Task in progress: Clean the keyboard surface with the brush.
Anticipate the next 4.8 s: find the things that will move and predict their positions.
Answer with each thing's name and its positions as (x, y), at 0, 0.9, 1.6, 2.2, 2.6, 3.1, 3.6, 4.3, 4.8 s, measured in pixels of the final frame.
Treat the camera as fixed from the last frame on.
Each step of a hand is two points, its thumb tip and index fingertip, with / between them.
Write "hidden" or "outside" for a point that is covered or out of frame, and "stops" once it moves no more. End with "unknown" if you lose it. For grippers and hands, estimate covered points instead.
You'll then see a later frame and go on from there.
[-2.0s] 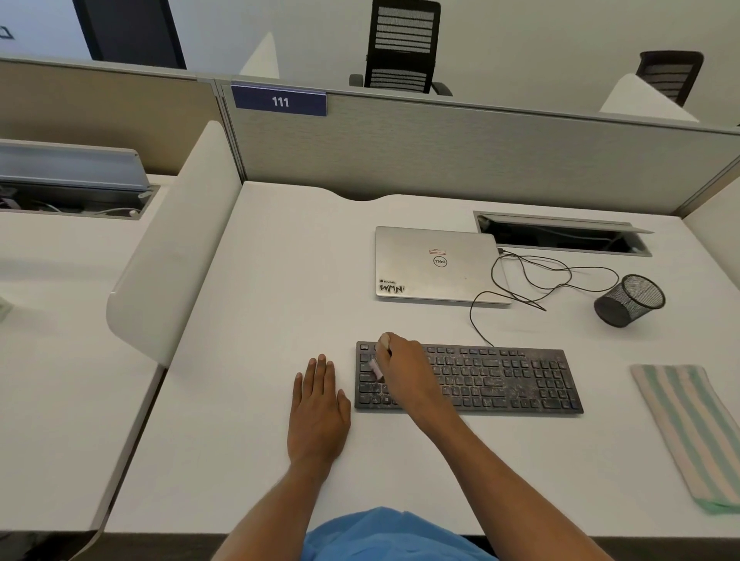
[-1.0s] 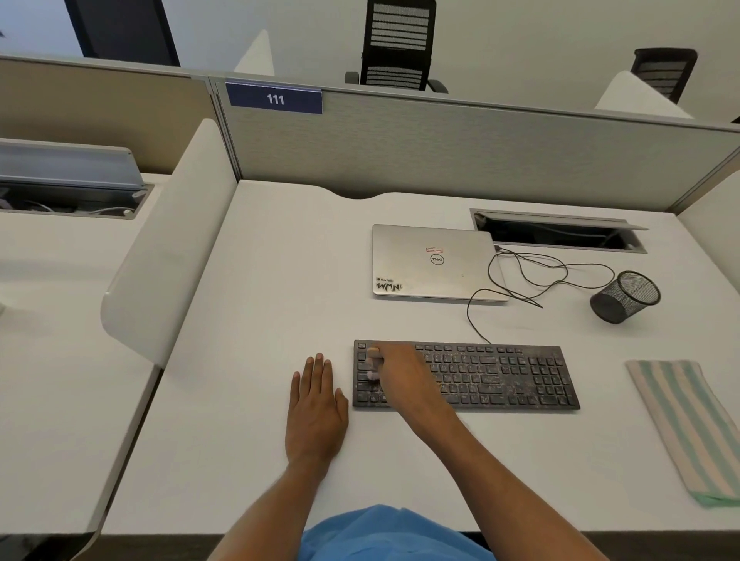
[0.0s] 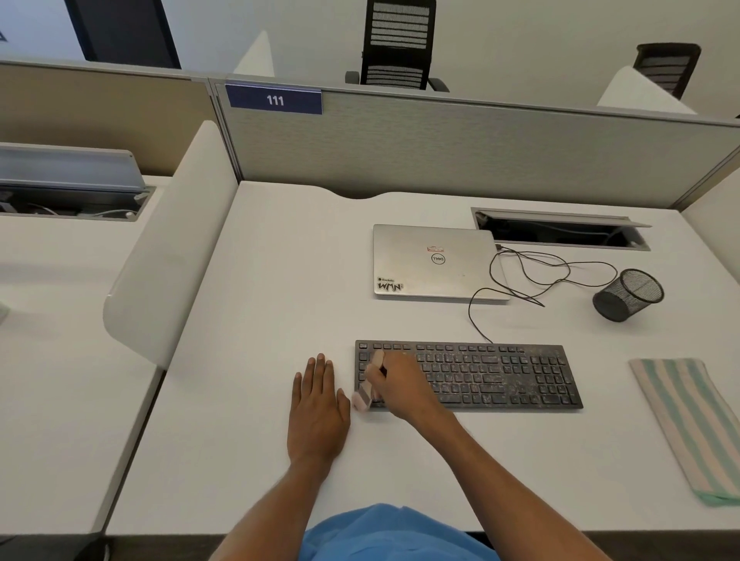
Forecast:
small cleaning brush: (369, 383) (371, 367) (379, 354) (383, 362) (388, 357) (385, 364) (370, 372) (362, 381) (358, 389)
right hand: (373, 365)/(379, 384) (374, 358)/(369, 368) (383, 344)/(383, 364) (387, 349)/(391, 371) (395, 341)/(395, 367) (392, 342)/(395, 371) (370, 360)/(371, 379) (370, 377)/(358, 377) (361, 383)/(364, 396)

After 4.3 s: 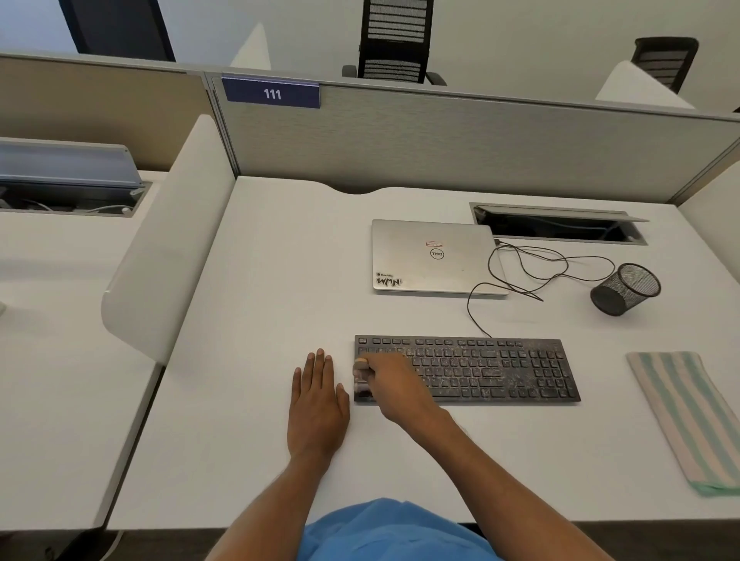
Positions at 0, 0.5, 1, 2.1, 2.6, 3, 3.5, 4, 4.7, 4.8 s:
small cleaning brush: (362, 376) (358, 384) (375, 367) (392, 365) (390, 376) (386, 385) (388, 383) (403, 382) (390, 362) (386, 367)
right hand: (370, 371)/(358, 371) (361, 377)/(364, 391) (378, 353)/(382, 375) (399, 349)/(398, 371) (395, 357)/(397, 379) (390, 369)/(393, 391) (393, 370)/(400, 392) (409, 364)/(414, 389) (397, 349)/(398, 374) (389, 353)/(389, 376)

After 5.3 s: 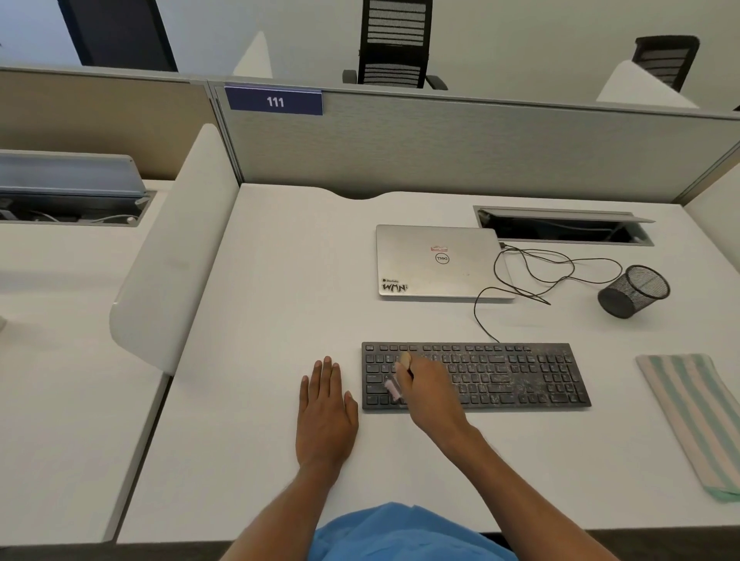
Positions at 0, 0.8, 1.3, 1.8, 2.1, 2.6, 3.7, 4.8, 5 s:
small cleaning brush: (397, 378) (390, 342) (399, 333) (413, 324) (414, 337) (415, 337) (418, 336) (407, 345) (408, 346)
right hand: (402, 364)/(408, 387) (403, 336)/(396, 346) (408, 328)/(398, 337) (418, 318)/(408, 324) (417, 320)/(423, 338) (419, 320)/(425, 340) (426, 325)/(433, 346) (408, 332)/(417, 352) (408, 327)/(416, 347)

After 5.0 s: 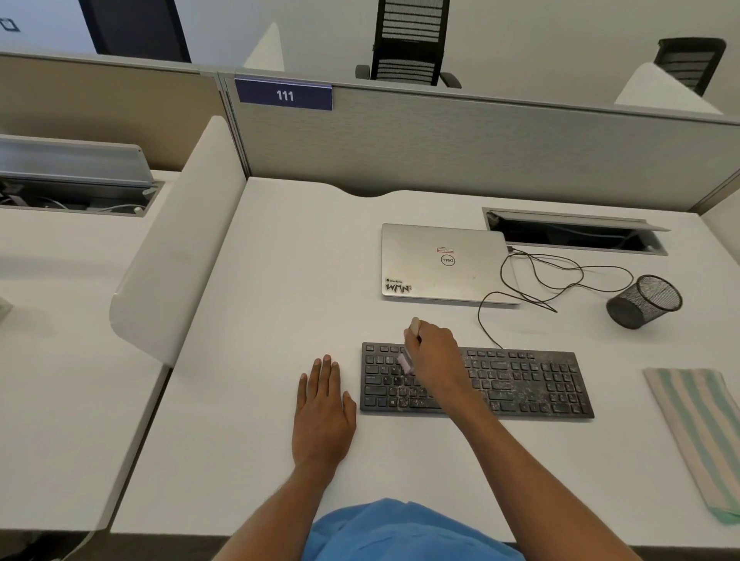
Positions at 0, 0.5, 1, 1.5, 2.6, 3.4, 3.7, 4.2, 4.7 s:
small cleaning brush: (408, 349) (405, 353) (408, 366) (412, 363) (415, 369) (388, 348) (401, 353) (376, 363) (400, 351)
right hand: (409, 330)/(416, 351) (409, 332)/(414, 355) (412, 339)/(417, 366) (419, 339)/(422, 365) (421, 347)/(426, 370) (391, 347)/(383, 355) (410, 350)/(398, 358) (387, 363)/(374, 366) (402, 333)/(403, 352)

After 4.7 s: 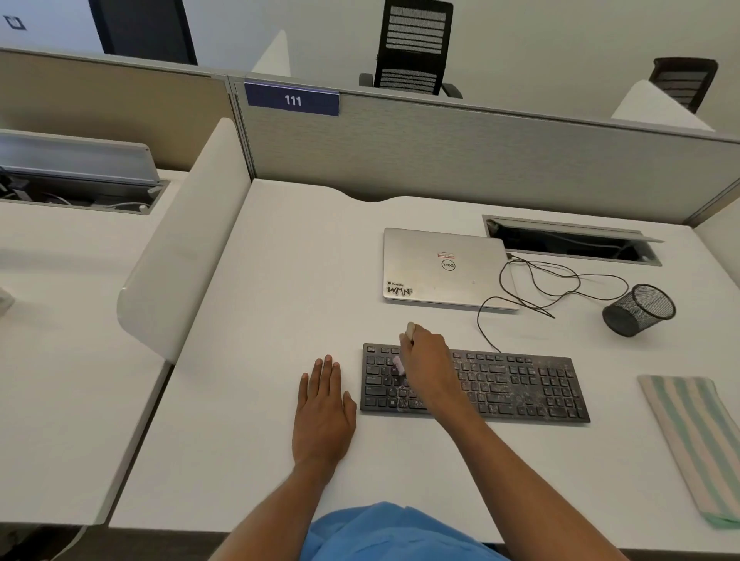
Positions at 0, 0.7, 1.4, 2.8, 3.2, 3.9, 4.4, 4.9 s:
small cleaning brush: (402, 352) (402, 359) (418, 354) (399, 360) (403, 364) (376, 371) (384, 367) (417, 366)
right hand: (404, 334)/(405, 353) (408, 342)/(410, 364) (425, 337)/(426, 363) (406, 346)/(410, 369) (405, 346)/(411, 369) (387, 364)/(383, 376) (388, 363)/(381, 370) (417, 362)/(404, 367)

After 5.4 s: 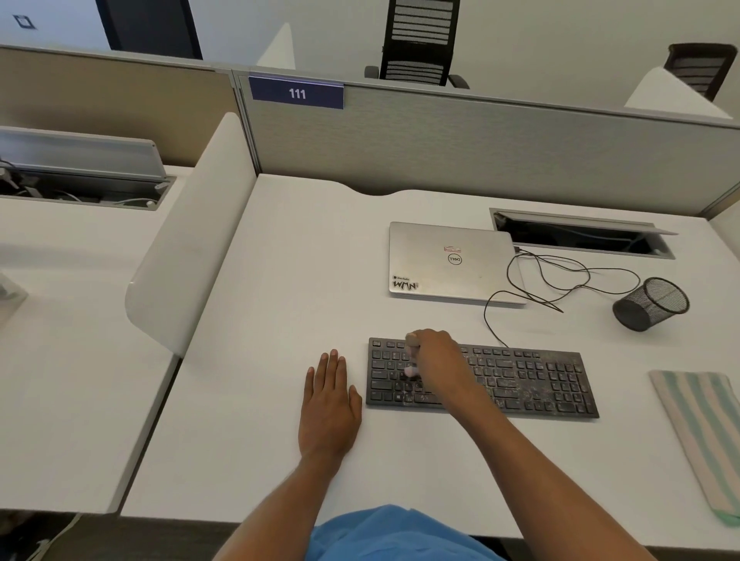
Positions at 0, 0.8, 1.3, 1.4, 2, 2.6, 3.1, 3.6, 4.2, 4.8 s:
small cleaning brush: (412, 357) (423, 359) (422, 377) (420, 362) (408, 362) (408, 370) (409, 372) (389, 374) (384, 373) (380, 374)
right hand: (416, 355)/(406, 359) (424, 342)/(429, 357) (427, 352)/(428, 376) (427, 345)/(428, 372) (413, 346)/(415, 369) (413, 352)/(417, 375) (414, 361)/(417, 387) (388, 365)/(383, 378) (384, 365)/(376, 372) (387, 368)/(390, 379)

